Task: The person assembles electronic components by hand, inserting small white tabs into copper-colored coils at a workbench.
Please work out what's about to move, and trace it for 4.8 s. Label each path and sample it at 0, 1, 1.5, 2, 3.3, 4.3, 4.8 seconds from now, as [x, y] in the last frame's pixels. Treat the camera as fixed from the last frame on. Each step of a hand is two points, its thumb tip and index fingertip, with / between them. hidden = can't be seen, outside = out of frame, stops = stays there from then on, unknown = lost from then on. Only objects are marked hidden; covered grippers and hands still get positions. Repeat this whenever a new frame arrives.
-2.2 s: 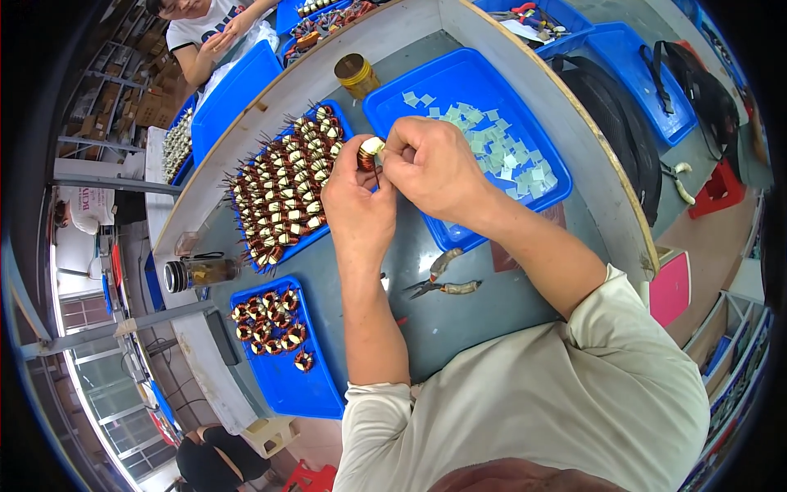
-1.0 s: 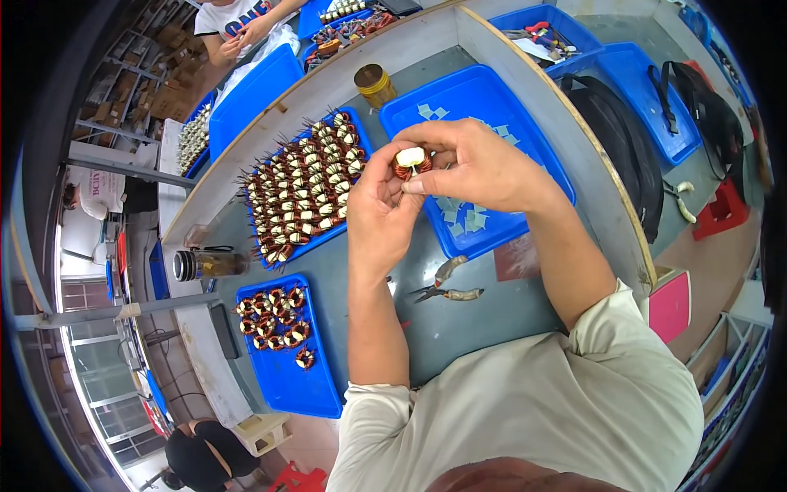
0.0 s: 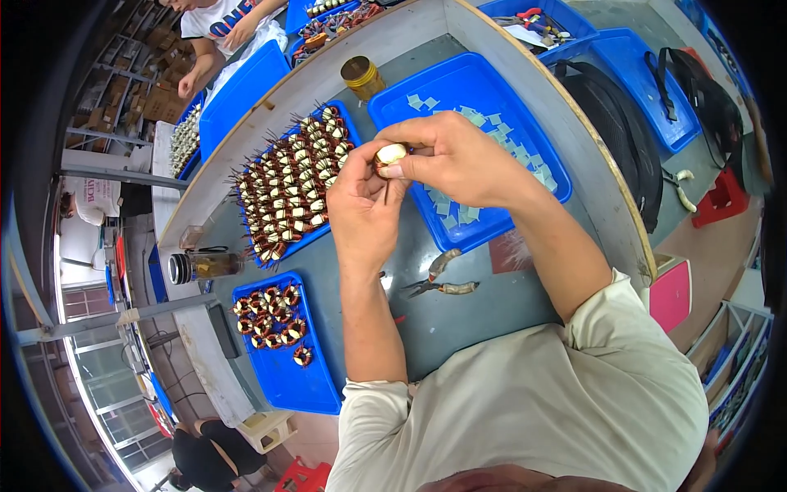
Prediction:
copper-wound toroidal coil: [391, 159] [380, 140] [372, 155] [371, 155] [368, 154] [342, 157] [360, 155]
small pale translucent tab: hidden hidden [370, 154] [371, 155] hidden [395, 118] [375, 155]
left hand: [405, 167]/[392, 142] [326, 151]/[375, 156] [393, 173]/[358, 138] [396, 170]/[358, 136] [393, 166]/[356, 122] [374, 168]/[334, 136] [382, 167]/[350, 134]
right hand: [391, 170]/[375, 153] [385, 143]/[378, 147] [394, 124]/[384, 166] [385, 134]/[380, 170] [394, 138]/[375, 155] [404, 113]/[403, 125] [385, 150]/[385, 147]

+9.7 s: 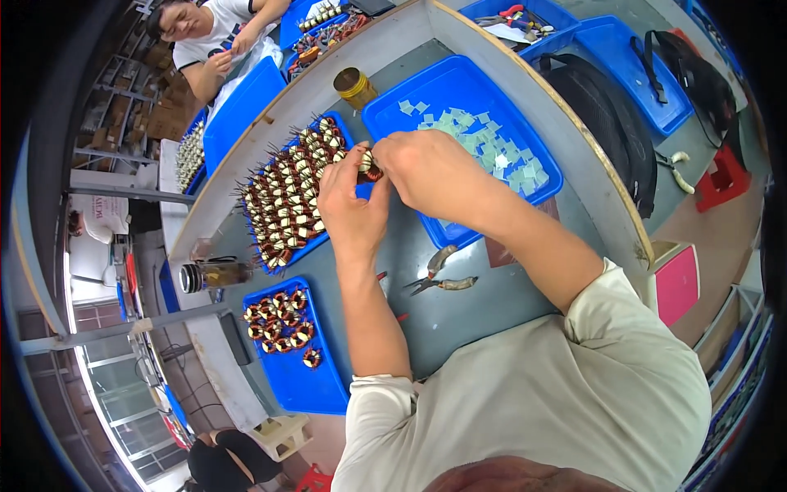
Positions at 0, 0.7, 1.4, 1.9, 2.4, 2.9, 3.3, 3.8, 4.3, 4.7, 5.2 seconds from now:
copper-wound toroidal coil: [370, 165] [391, 173] [376, 178] [380, 178] [379, 174] [379, 174] [374, 177] [372, 171] [346, 157] [333, 168] [329, 160]
small pale translucent tab: hidden hidden [378, 182] hidden hidden hidden hidden hidden [342, 158] [330, 168] [327, 161]
left hand: [383, 176]/[364, 146] [421, 203]/[395, 153] [402, 186]/[381, 158] [387, 183]/[381, 157] [377, 184]/[377, 152] [378, 179]/[375, 151] [378, 178]/[372, 153] [376, 170]/[369, 153] [302, 165]/[340, 141] [359, 170]/[331, 145] [351, 162]/[313, 144]
right hand: [391, 161]/[391, 156] [395, 194]/[373, 166] [393, 188]/[368, 168] [389, 194]/[373, 167] [393, 193]/[373, 160] [393, 196]/[374, 163] [388, 193]/[372, 166] [387, 184]/[375, 164] [381, 144]/[369, 140] [431, 174]/[427, 197] [634, 449]/[574, 459]

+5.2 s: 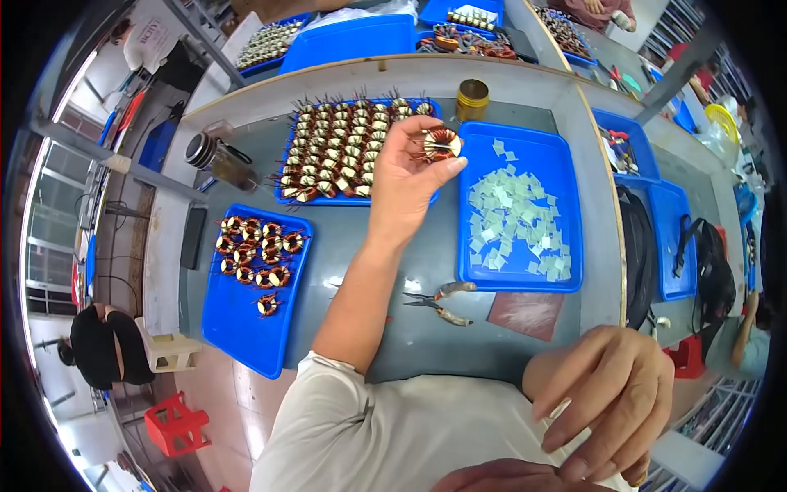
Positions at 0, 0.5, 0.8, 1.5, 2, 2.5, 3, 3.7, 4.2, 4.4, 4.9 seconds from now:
copper-wound toroidal coil: [441, 145] [447, 155] [418, 133] [443, 168] [469, 195] [495, 234] [501, 239] [483, 225] [468, 201] [470, 193] [468, 182]
small pale translucent tab: [439, 145] [447, 155] [445, 159] [440, 169] [469, 198] [503, 236] [512, 240] [539, 253] [445, 335] [436, 325] [443, 326]
pliers with worn beige handles: [439, 301] [439, 301] [439, 301] [425, 312] [466, 366] [527, 247] [531, 243] [555, 256] [467, 332] [456, 324] [453, 324]
left hand: [461, 162]/[436, 121] [469, 174]/[455, 131] [428, 145]/[409, 120] [481, 182]/[459, 157] [490, 210]/[484, 185] [503, 245]/[512, 227] [510, 248]/[517, 235] [506, 247]/[502, 210] [492, 226]/[488, 183] [498, 215]/[488, 173] [494, 205]/[480, 156]
right hand: [630, 481]/[602, 479] [537, 303]/[532, 285] [537, 185]/[538, 178] [441, 323]/[432, 298] [460, 379]/[462, 364] [557, 265]/[557, 243] [556, 261]/[559, 241] [571, 272]/[581, 258] [479, 340]/[484, 328] [475, 333]/[473, 323] [474, 332]/[471, 322]

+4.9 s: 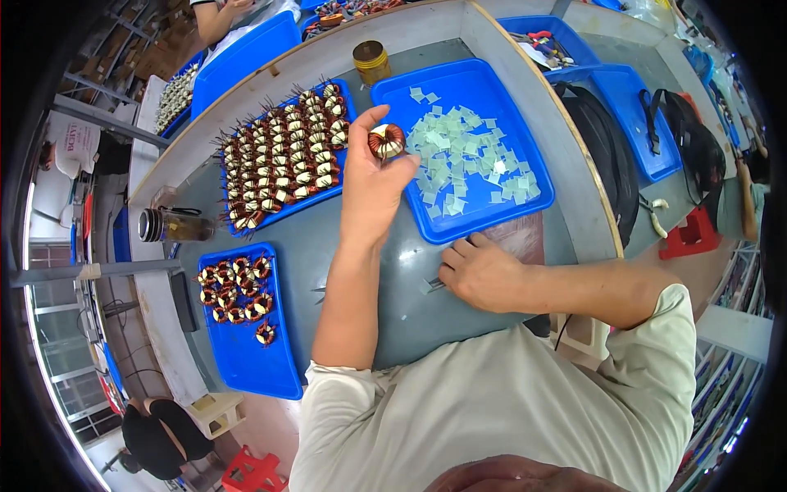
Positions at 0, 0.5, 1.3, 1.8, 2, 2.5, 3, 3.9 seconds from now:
copper-wound toroidal coil: [386, 141] [421, 155] [443, 178] [438, 181] [424, 176] [445, 179] [452, 191] [448, 187]
pliers with worn beige handles: [440, 282] [461, 279] stops
left hand: [421, 153]/[389, 112] [447, 166]/[413, 138] [462, 184]/[454, 149] [460, 180]/[446, 161] [454, 169]/[435, 157] [459, 184]/[446, 149] [456, 187]/[461, 167] [463, 195]/[455, 170]
right hand: [464, 282]/[457, 273] [472, 194]/[470, 173] [481, 187]/[484, 173] [468, 207]/[467, 201] [469, 212]/[471, 204] [471, 203]/[477, 183] [485, 223]/[489, 206] [487, 208]/[483, 189]

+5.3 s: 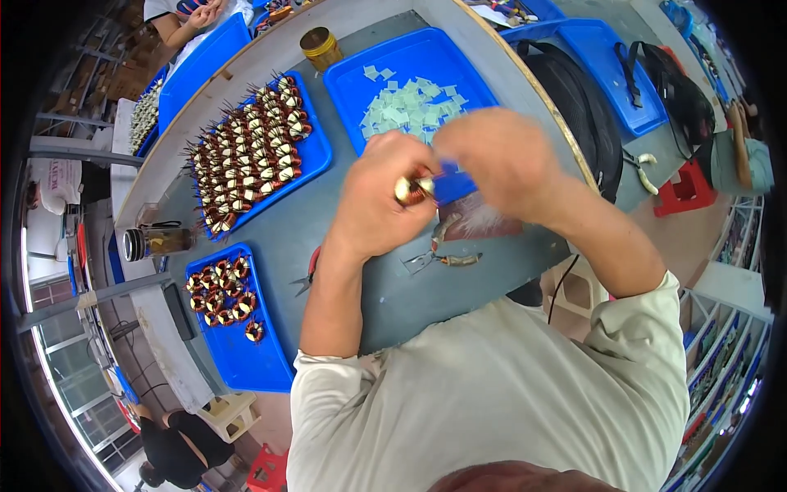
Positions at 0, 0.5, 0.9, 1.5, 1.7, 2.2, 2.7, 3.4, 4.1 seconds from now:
copper-wound toroidal coil: [413, 188] [234, 153] [204, 169] [243, 136] [256, 127] [271, 123] [283, 131] [301, 129] [323, 130]
small pale translucent tab: [402, 268] [402, 268] [402, 268] [402, 268] [402, 268] [377, 218] [333, 130] [311, 112] hidden
left hand: [430, 202]/[441, 184] [268, 149]/[220, 127] [236, 159]/[189, 154] [252, 112]/[234, 106] [270, 126]/[251, 105] [301, 126]/[263, 101] [312, 131]/[264, 108] [328, 131]/[292, 98] [329, 143]/[314, 96]
right hand: [447, 148]/[443, 133] [463, 138]/[467, 130] [454, 170]/[457, 160] [426, 274]/[417, 261] [426, 282]/[408, 262] [404, 257]/[398, 248] [337, 137]/[330, 127] [338, 111]/[335, 110] [344, 134]/[338, 126]

